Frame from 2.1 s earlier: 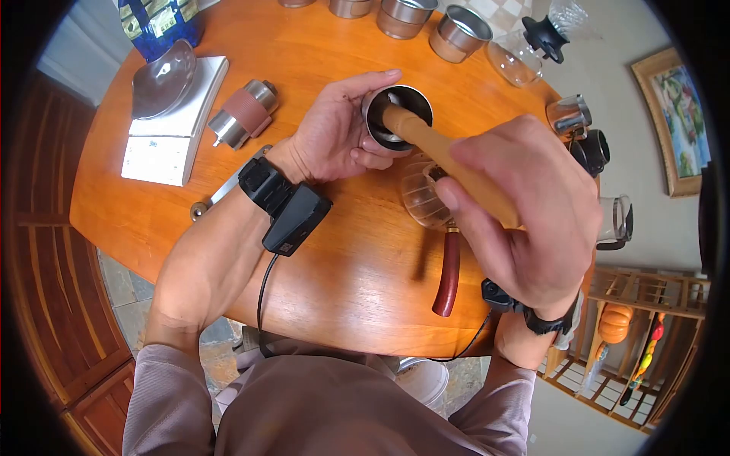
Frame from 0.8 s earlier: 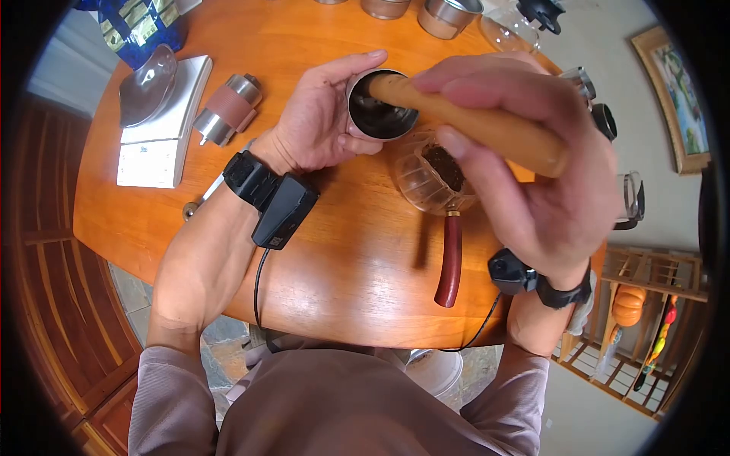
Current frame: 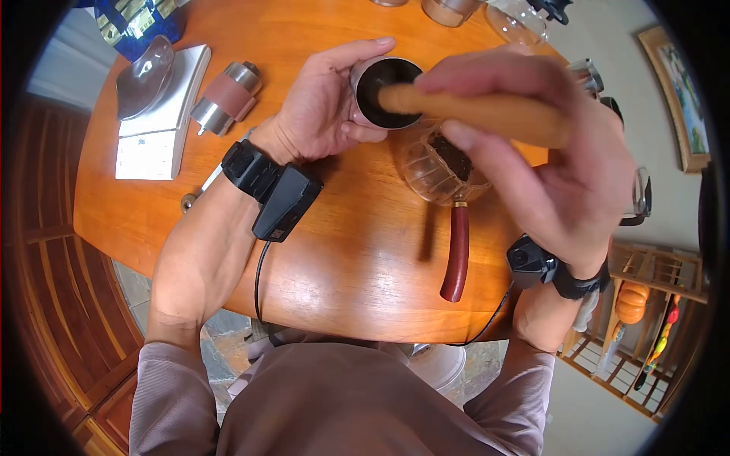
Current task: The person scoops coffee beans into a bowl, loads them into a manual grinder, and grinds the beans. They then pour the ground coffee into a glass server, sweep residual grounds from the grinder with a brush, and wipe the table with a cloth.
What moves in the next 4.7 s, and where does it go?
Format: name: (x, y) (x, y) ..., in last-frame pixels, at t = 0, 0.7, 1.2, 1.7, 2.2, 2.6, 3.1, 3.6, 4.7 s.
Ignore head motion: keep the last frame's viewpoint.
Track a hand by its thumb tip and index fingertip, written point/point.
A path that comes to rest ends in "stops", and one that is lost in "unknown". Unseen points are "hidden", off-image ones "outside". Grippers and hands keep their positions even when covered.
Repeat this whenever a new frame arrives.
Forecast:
stainless steel grinder catch cup: (386, 93) (388, 88) (398, 83) (397, 83) (397, 85) (395, 81) (392, 84) (390, 77) (458, 63)
wooden-handled brush: (470, 111) (475, 107) (465, 103) (465, 93) (482, 83) (461, 95) (498, 102) (468, 114) (682, 237)
left hand: (385, 35)/(388, 75) (387, 37)/(396, 85) (387, 30)/(413, 74) (384, 31)/(409, 72) (382, 32)/(411, 69) (383, 34)/(410, 65) (377, 35)/(403, 69) (375, 32)/(401, 61) outside/(508, 25)
right hand: (478, 122)/(477, 78) (456, 115)/(485, 60) (454, 97)/(470, 60) (436, 90)/(449, 53) (460, 89)/(494, 46) (439, 92)/(454, 54) (460, 111)/(492, 82) (440, 110)/(471, 71) unknown

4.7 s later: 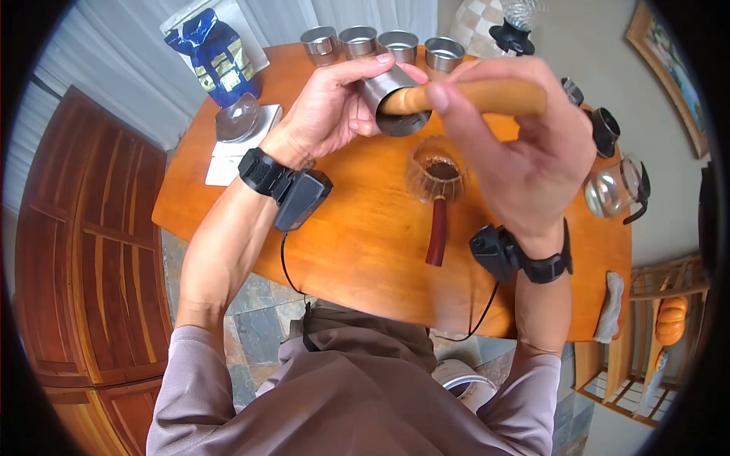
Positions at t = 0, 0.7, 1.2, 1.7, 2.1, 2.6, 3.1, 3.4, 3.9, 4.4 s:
stainless steel grinder catch cup: (394, 99) (420, 122) (422, 125) (420, 126) (418, 122) (423, 120) (437, 121) (444, 117) (443, 124) (441, 134)
wooden-handled brush: (465, 98) (514, 184) (506, 187) (518, 176) (491, 189) (498, 198) (496, 177) (504, 181) (497, 173) (499, 183)
left hand: (382, 48)/(420, 73) (411, 77)/(441, 104) (421, 83)/(443, 109) (415, 86)/(437, 106) (414, 85)/(428, 108) (419, 84)/(432, 104) (440, 88)/(456, 109) (451, 82)/(463, 103) (452, 85)/(464, 95) (457, 93)/(465, 96)
right hand: (451, 98)/(471, 68) (524, 186)/(543, 177) (532, 180)/(544, 168) (541, 178)/(553, 164) (498, 202)/(521, 189) (512, 208)/(535, 194) (495, 187)/(498, 169) (505, 184)/(505, 165) (497, 178)/(498, 165) (507, 192)/(507, 177)

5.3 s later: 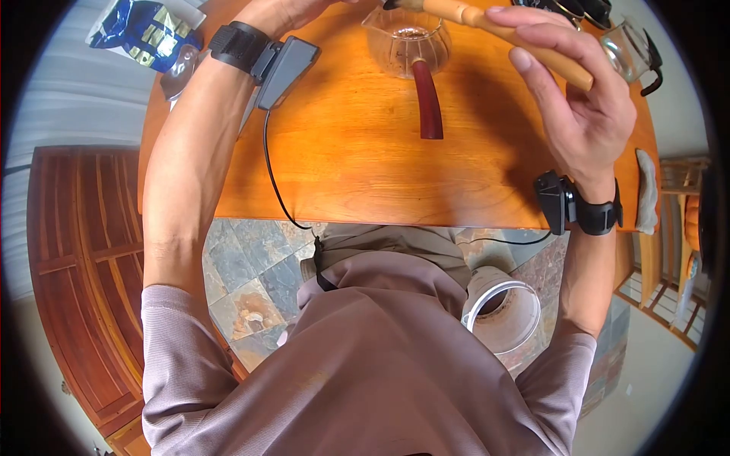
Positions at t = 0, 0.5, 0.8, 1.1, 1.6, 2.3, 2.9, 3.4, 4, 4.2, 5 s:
stainless steel grinder catch cup: (389, 3) (397, 1) outside outside outside outside outside outside (409, 4) (408, 3) outside
wooden-handled brush: (493, 26) (485, 27) (488, 31) (501, 20) (499, 37) (495, 33) (484, 18) (486, 5) (480, 0) outside (492, 3)
right hand: (515, 46)/(515, 28) (511, 43)/(508, 24) (505, 54)/(493, 28) (514, 44)/(505, 21) (520, 55)/(515, 28) (524, 53)/(524, 26) (497, 9)/outside outside outside outside outside

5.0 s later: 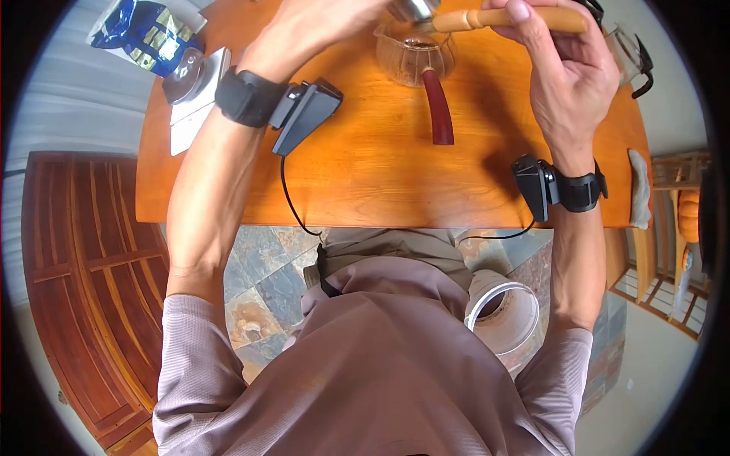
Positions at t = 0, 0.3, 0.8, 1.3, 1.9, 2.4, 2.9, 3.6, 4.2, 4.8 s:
stainless steel grinder catch cup: (415, 8) (406, 3) outside outside outside outside outside outside outside outside
wooden-handled brush: (502, 18) (502, 16) (511, 20) (557, 7) outside outside outside outside outside outside
right hand: outside outside (542, 13)/(542, 0) (624, 39)/(633, 27) outside outside outside unknown

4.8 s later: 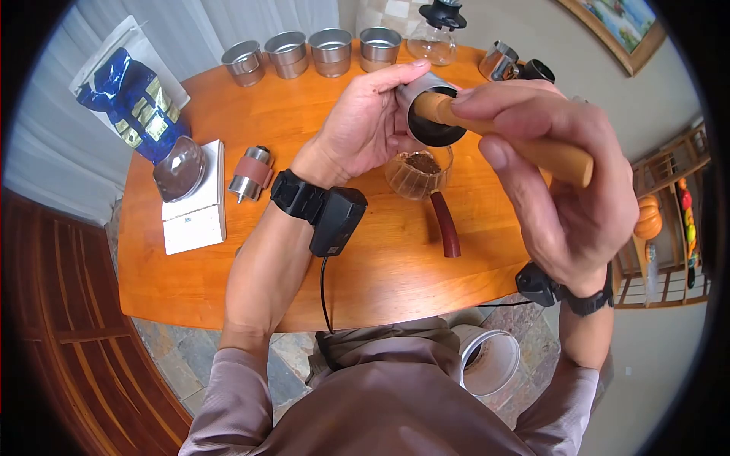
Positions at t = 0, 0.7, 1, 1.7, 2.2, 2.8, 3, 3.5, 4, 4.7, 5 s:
stainless steel grinder catch cup: (430, 108) (432, 98) (426, 107) (423, 107) (419, 116) (424, 123) (422, 120) (435, 115) (438, 111) (426, 114) (429, 107)
wooden-handled brush: (500, 135) (479, 154) (487, 139) (510, 145) (491, 143) (522, 155) (514, 175) (446, 131) (447, 137) (496, 153) (476, 147)
left hand: (412, 57)/(452, 90) (410, 56)/(445, 84) (406, 60)/(451, 91) (403, 59)/(446, 91) (406, 61)/(444, 101) (408, 66)/(429, 95) (413, 66)/(435, 97) (432, 75)/(443, 109) (418, 67)/(456, 94) (413, 66)/(450, 86) (412, 67)/(449, 81)
right hand: (494, 144)/(503, 121) (482, 173)/(495, 155) (498, 158)/(516, 133) (520, 164)/(535, 140) (505, 167)/(512, 153) (517, 168)/(521, 136) (519, 200)/(531, 189) (465, 193)/(449, 175) (466, 183)/(461, 181) (512, 161)/(516, 147) (494, 196)/(509, 192)

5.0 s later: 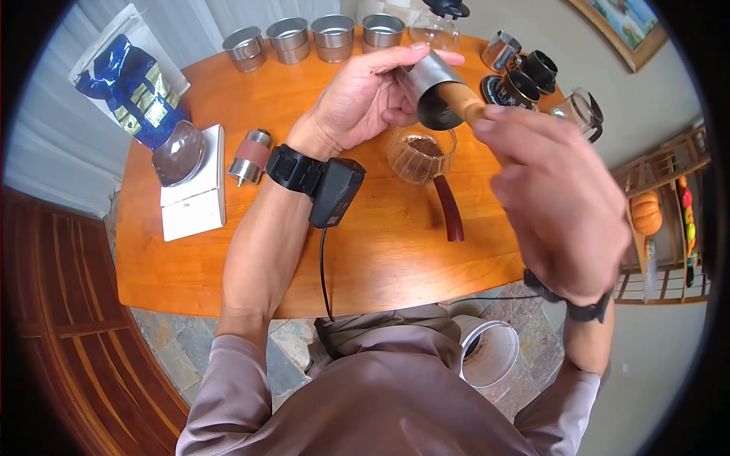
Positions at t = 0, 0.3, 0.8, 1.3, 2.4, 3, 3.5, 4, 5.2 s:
stainless steel grinder catch cup: (433, 89) (431, 84) (435, 86) (428, 92) (417, 90) (417, 94) (426, 99) (425, 100) (437, 110)
wooden-handled brush: (484, 122) (524, 144) (495, 157) (459, 170) (495, 138) (515, 150) (508, 144) (510, 152) (508, 144)
left hand: (417, 48)/(453, 65) (413, 42)/(447, 52) (415, 42)/(452, 54) (412, 45)/(452, 61) (409, 56)/(430, 57) (414, 58)/(430, 56) (422, 62)/(440, 59) (422, 63)/(438, 62) (455, 80)/(449, 62)
right hand: (501, 173)/(518, 166) (531, 188)/(554, 185) (499, 215)/(532, 212) (485, 226)/(508, 225) (519, 158)/(525, 150) (549, 170)/(553, 160) (539, 158)/(539, 143) (548, 159)/(547, 143) (536, 143)/(539, 128)

